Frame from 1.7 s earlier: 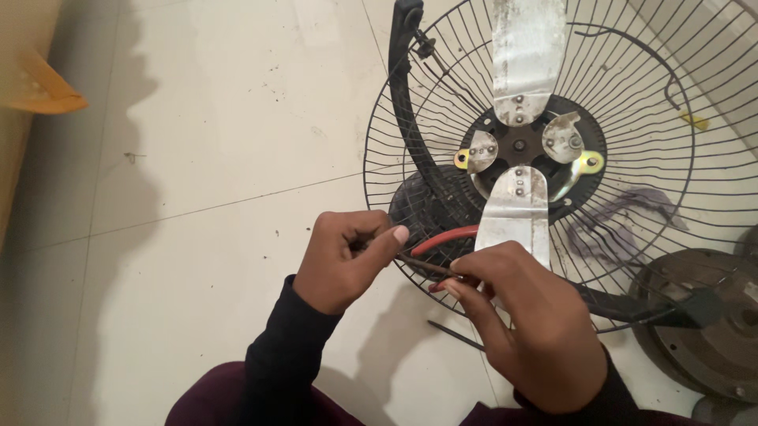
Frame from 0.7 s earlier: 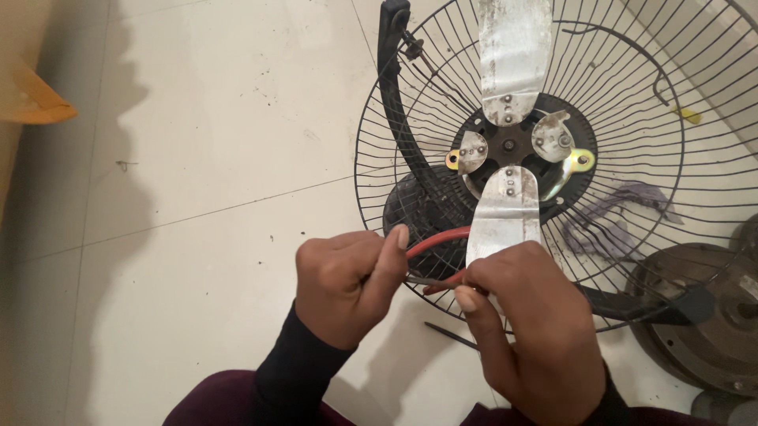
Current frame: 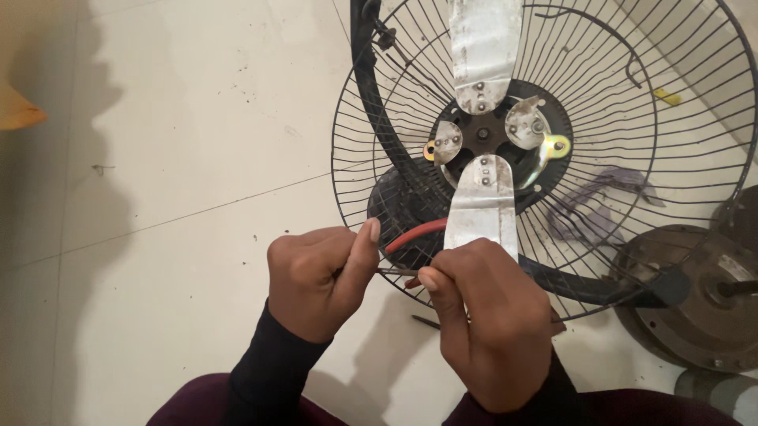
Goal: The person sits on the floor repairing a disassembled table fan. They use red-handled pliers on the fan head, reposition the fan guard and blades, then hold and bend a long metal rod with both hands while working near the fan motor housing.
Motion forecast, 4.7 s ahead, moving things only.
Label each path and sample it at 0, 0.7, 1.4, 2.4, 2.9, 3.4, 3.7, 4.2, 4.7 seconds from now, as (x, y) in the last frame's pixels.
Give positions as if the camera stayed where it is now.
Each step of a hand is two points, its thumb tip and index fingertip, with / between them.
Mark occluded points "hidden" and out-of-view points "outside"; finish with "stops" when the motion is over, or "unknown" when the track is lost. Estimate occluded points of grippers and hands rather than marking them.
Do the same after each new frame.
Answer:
thin dark metal rod: (400, 272) (407, 273) (414, 249) (470, 198) (481, 169) (494, 188) (484, 182) (498, 182) (512, 178)
left hand: (372, 223)/(359, 268) (379, 226)/(366, 271) (384, 211)/(378, 251) (444, 165)/(434, 193) (454, 141)/(450, 163) (467, 150)/(454, 181) (457, 144)/(445, 177) (472, 145)/(461, 173) (484, 146)/(476, 168)
right hand: (428, 270)/(439, 271) (436, 277)/(448, 273) (444, 249)/(454, 242) (503, 170)/(511, 212) (501, 170)/(515, 145) (539, 178)/(531, 215) (523, 187)/(535, 177) (560, 166)/(535, 187) (568, 179)/(557, 187)

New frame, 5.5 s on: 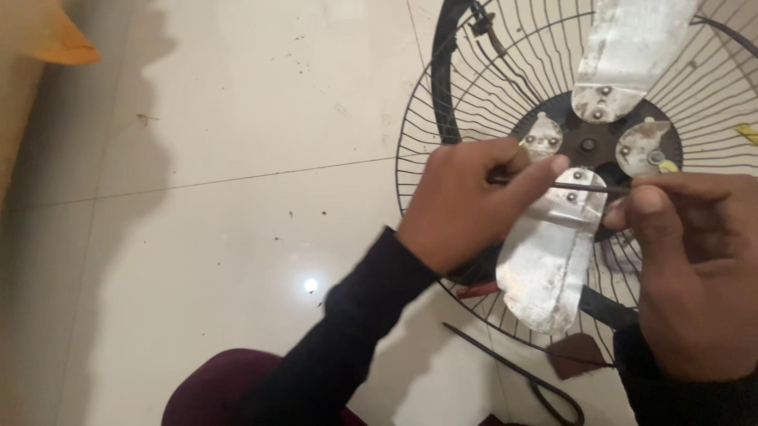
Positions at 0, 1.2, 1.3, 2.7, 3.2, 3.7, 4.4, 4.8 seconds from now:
thin dark metal rod: (573, 186) (578, 219) (578, 218) (560, 201) (556, 209) (554, 213) (560, 217) (555, 209)
left hand: (562, 163)/(504, 198) (563, 174)/(544, 198) (563, 172)/(543, 198) (541, 153)/(512, 188) (538, 161)/(505, 195) (543, 163)/(517, 194) (548, 170)/(513, 203) (543, 165)/(511, 200)
right hand: (637, 192)/(642, 190) (682, 202)/(638, 239) (690, 200)/(641, 237) (642, 200)/(624, 202) (623, 204)/(589, 239) (617, 213)/(598, 253) (632, 201)/(606, 255) (619, 214)/(600, 235)

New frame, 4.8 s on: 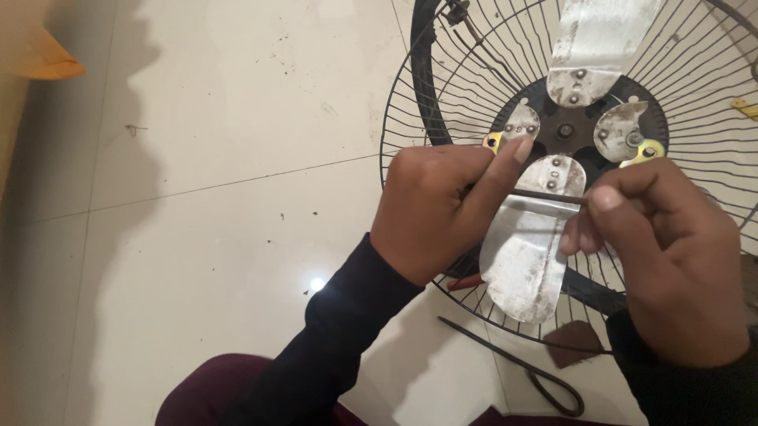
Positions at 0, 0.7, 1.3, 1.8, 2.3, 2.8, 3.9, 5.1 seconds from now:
thin dark metal rod: (542, 195) (546, 202) (563, 211) (566, 204) (569, 207) (580, 217) (571, 210) (573, 209)
left hand: (525, 150)/(496, 188) (529, 165)/(510, 181) (539, 166)/(505, 203) (543, 161)/(524, 183) (547, 161)/(528, 184) (565, 180)/(549, 194) (550, 175)/(567, 160) (547, 172)/(572, 152)
right hand: (608, 196)/(591, 219) (602, 192)/(585, 230) (635, 186)/(603, 238) (631, 190)/(624, 204) (663, 194)/(615, 217) (649, 181)/(624, 252) (647, 190)/(620, 218) (637, 204)/(622, 209)

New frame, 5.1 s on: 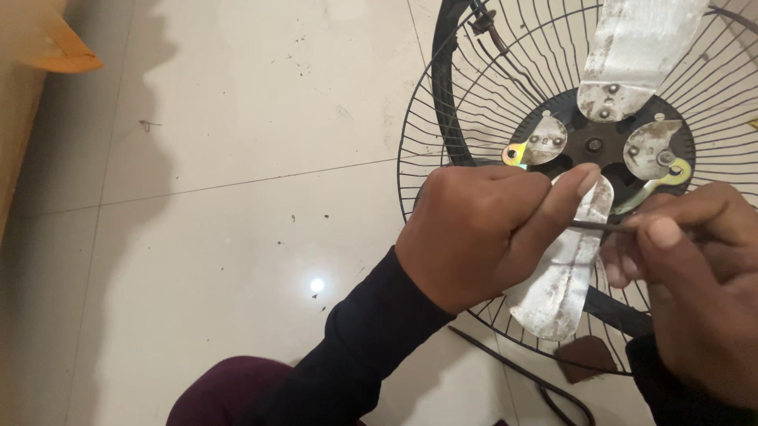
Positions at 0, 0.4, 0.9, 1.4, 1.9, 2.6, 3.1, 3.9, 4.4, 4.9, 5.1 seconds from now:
left hand: (572, 188)/(598, 169) (581, 199)/(571, 204) (564, 200)/(581, 191) (577, 208)/(577, 209) (571, 194)/(561, 202) (563, 192)/(542, 208) (565, 203)/(570, 200) (565, 195)/(580, 185) (564, 198)/(591, 179) (560, 197)/(586, 179) (570, 197)/(585, 190)
right hand: (660, 223)/(644, 227) (689, 204)/(642, 248) (659, 195)/(627, 266) (678, 199)/(635, 257) (678, 194)/(631, 249) (657, 210)/(622, 242) (691, 205)/(628, 231) (661, 216)/(628, 265) (658, 220)/(619, 259) (661, 222)/(603, 246) (662, 229)/(620, 242)

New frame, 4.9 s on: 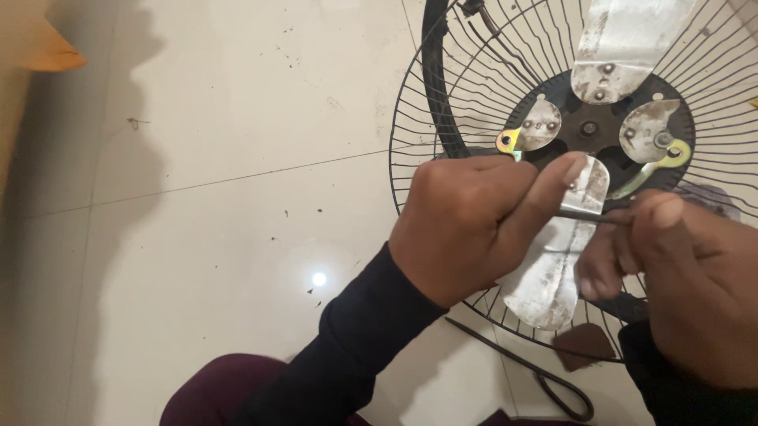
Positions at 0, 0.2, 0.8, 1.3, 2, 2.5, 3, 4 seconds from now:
left hand: (555, 181)/(581, 161) (565, 180)/(580, 172) (552, 177)/(547, 182) (563, 176)/(578, 162) (559, 181)/(568, 177) (563, 176)/(566, 172) (570, 180)/(560, 191) (553, 180)/(580, 160)
right hand: (660, 203)/(601, 231) (660, 211)/(618, 226) (642, 207)/(612, 239) (671, 199)/(615, 235) (647, 205)/(623, 220) (643, 213)/(627, 203) (669, 205)/(618, 220) (639, 217)/(617, 218)

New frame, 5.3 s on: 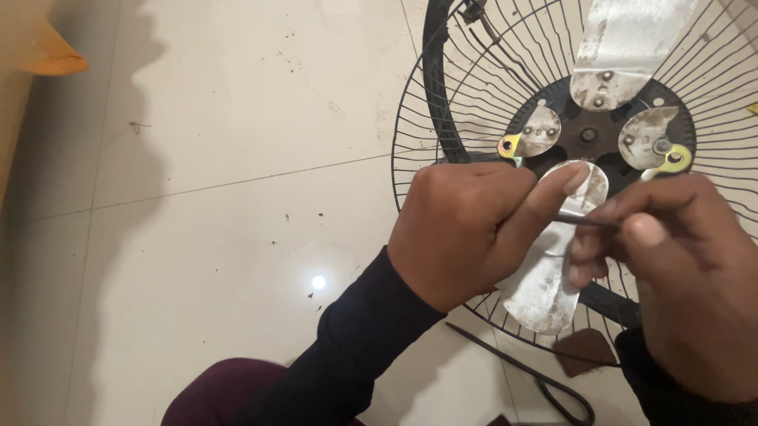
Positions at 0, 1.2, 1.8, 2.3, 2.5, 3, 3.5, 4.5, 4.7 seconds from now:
left hand: (566, 190)/(561, 194) (565, 196)/(574, 192) (554, 191)/(582, 173) (560, 185)/(574, 178) (567, 196)/(590, 179) (563, 195)/(591, 177) (555, 192)/(580, 174) (559, 187)/(580, 169) (562, 194)/(568, 195)
right hand: (650, 217)/(617, 222) (646, 221)/(609, 258) (662, 207)/(625, 244) (661, 223)/(607, 237) (646, 215)/(611, 254) (648, 215)/(605, 246) (671, 204)/(614, 226) (624, 231)/(591, 241) (673, 207)/(588, 235)

